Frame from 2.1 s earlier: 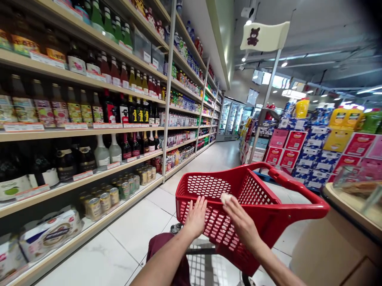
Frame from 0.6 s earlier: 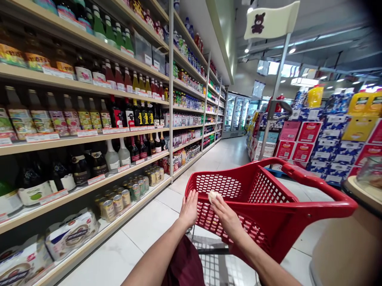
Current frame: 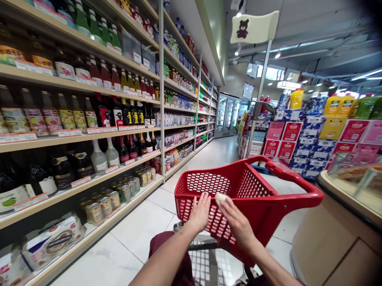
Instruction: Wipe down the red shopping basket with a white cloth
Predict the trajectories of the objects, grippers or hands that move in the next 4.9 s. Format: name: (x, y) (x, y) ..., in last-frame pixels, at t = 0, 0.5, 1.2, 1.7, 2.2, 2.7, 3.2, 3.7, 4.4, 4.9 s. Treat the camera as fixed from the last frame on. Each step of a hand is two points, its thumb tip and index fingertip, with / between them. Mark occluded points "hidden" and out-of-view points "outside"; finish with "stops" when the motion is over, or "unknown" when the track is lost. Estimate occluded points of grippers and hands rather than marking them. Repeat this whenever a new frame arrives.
white cloth: (220, 199) (239, 212) (261, 215) (317, 188) (293, 183) (249, 189) (237, 191) (256, 187) (231, 193) (228, 191)
left hand: (205, 216)/(210, 198) (221, 214)/(227, 199) (243, 220)/(251, 202) (247, 222)/(254, 200) (226, 217)/(227, 195) (225, 217)/(227, 196) (217, 217)/(219, 196) (205, 217)/(206, 195) (205, 217)/(206, 197) (200, 215)/(199, 196)
right hand: (228, 221)/(218, 212) (248, 226)/(236, 216) (280, 230)/(263, 219) (322, 206)/(311, 191) (290, 200)/(278, 187) (262, 204)/(249, 192) (249, 204)/(237, 195) (266, 204)/(253, 193) (244, 207)/(231, 196) (238, 206)/(226, 195)

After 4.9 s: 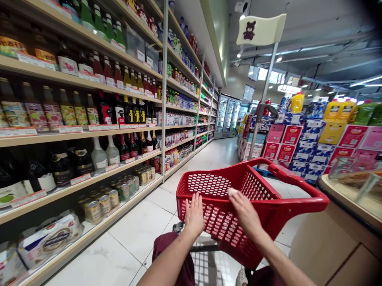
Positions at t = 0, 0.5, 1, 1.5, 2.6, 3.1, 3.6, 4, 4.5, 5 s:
red shopping cart with basket: (236, 204) (238, 206) (238, 206) (239, 205) (250, 213) (253, 216) (251, 213) (249, 214) stops
white cloth: (232, 192) (239, 193) (226, 193) (217, 203) (186, 195) (207, 196) (206, 198) (199, 197) (186, 195) (209, 202)
left hand: (202, 216)/(201, 197) (194, 216)/(192, 196) (190, 218)/(189, 197) (216, 206)/(217, 194) (192, 200)/(196, 194) (206, 200)/(208, 194) (200, 202)/(205, 195) (196, 202)/(202, 195) (188, 201)/(193, 194) (203, 206)/(208, 198)
right hand: (241, 207)/(229, 197) (240, 206)/(229, 196) (231, 206)/(221, 195) (226, 208)/(222, 189) (246, 211)/(239, 204) (247, 212)/(239, 205) (246, 215)/(238, 206) stops

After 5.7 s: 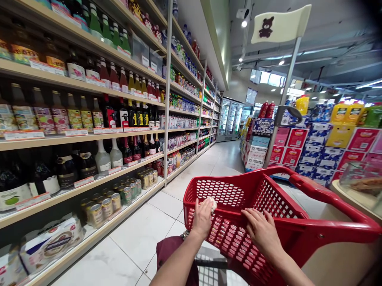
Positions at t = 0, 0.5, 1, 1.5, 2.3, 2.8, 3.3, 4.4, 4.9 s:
red shopping cart with basket: (253, 219) (254, 219) (254, 219) (253, 217) (245, 215) (241, 212) (243, 211) (245, 212) (247, 214)
white cloth: (212, 204) (222, 206) (211, 203) (218, 202) (287, 206) (333, 207) (333, 204) (320, 208) (280, 207)
left hand: (211, 213)/(217, 202) (211, 213)/(219, 204) (206, 210)/(212, 202) (213, 221)/(216, 202) (224, 228)/(229, 209) (224, 229)/(228, 208) (227, 229)/(228, 207) (244, 239)/(243, 214) (240, 237)/(237, 211)
right hand: (248, 223)/(240, 212) (251, 220)/(242, 208) (252, 223)/(243, 210) (218, 215)/(213, 204) (298, 225)/(285, 215) (330, 222)/(319, 210) (334, 225)/(317, 210) (325, 227)/(307, 211) (298, 226)/(279, 211)

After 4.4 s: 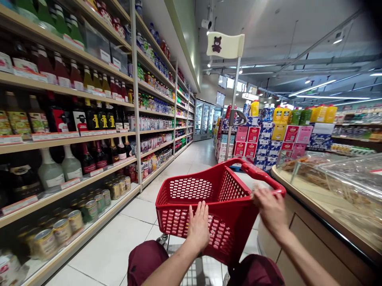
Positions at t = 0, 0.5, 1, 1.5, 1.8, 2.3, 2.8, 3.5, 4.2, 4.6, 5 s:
white cloth: (258, 189) (234, 194) (224, 196) (220, 198) (208, 200) (224, 195) (205, 200) (216, 196) (239, 192) (255, 183) (211, 197)
left hand: (208, 229)/(207, 207) (204, 228)/(203, 205) (197, 226)/(195, 205) (194, 228)/(193, 206) (192, 225)/(189, 205) (192, 227)/(190, 206) (191, 225)/(190, 206) (192, 224)/(189, 204) (192, 224)/(191, 203) (181, 219)/(182, 201) (198, 231)/(194, 207)
right hand: (260, 203)/(251, 193) (245, 207)/(233, 198) (237, 211)/(223, 199) (231, 213)/(217, 201) (223, 213)/(209, 203) (227, 211)/(214, 198) (223, 213)/(208, 203) (227, 208)/(218, 197) (256, 205)/(243, 197) (259, 197)/(251, 188) (219, 207)/(210, 198)

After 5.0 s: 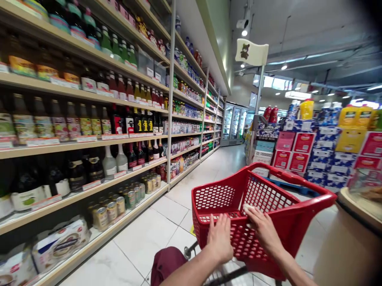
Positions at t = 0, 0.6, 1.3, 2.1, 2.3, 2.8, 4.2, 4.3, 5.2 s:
red shopping cart with basket: (248, 214) (259, 215) (253, 211) (247, 209) stops
white cloth: (247, 209) (261, 219) (278, 239) (228, 221) (230, 223) (242, 226) (240, 236) (225, 226) (254, 264)
left hand: (233, 245)/(227, 217) (233, 241)/(230, 225) (230, 237)/(232, 220) (217, 234)/(222, 215) (213, 240)/(218, 219) (224, 243)/(233, 226) (213, 242)/(219, 220) (206, 244)/(210, 221) (236, 270)/(243, 245)
right hand: (258, 223)/(246, 211) (272, 235)/(259, 224) (290, 259)/(276, 240) (236, 244)/(225, 231) (235, 241)/(227, 227) (257, 253)/(247, 237) (249, 259)/(239, 243) (233, 257)/(223, 243) (267, 278)/(252, 260)

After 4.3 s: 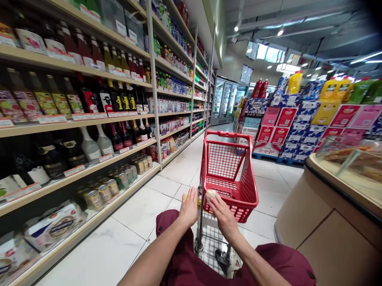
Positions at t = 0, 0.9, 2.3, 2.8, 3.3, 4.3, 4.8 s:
white cloth: (211, 195) (233, 220) (213, 213) (210, 191) (228, 223) (244, 226) (254, 201)
left hand: (194, 211)/(197, 192) (218, 226)/(225, 207) (205, 220)/(206, 199) (200, 215)/(201, 195) (214, 222)/(217, 201) (229, 231)/(234, 209) (227, 229)/(231, 207)
right hand: (217, 217)/(208, 209) (243, 228)/(232, 217) (220, 219)/(209, 211) (216, 213)/(208, 205) (237, 226)/(225, 216) (257, 232)/(245, 220) (259, 228)/(251, 212)

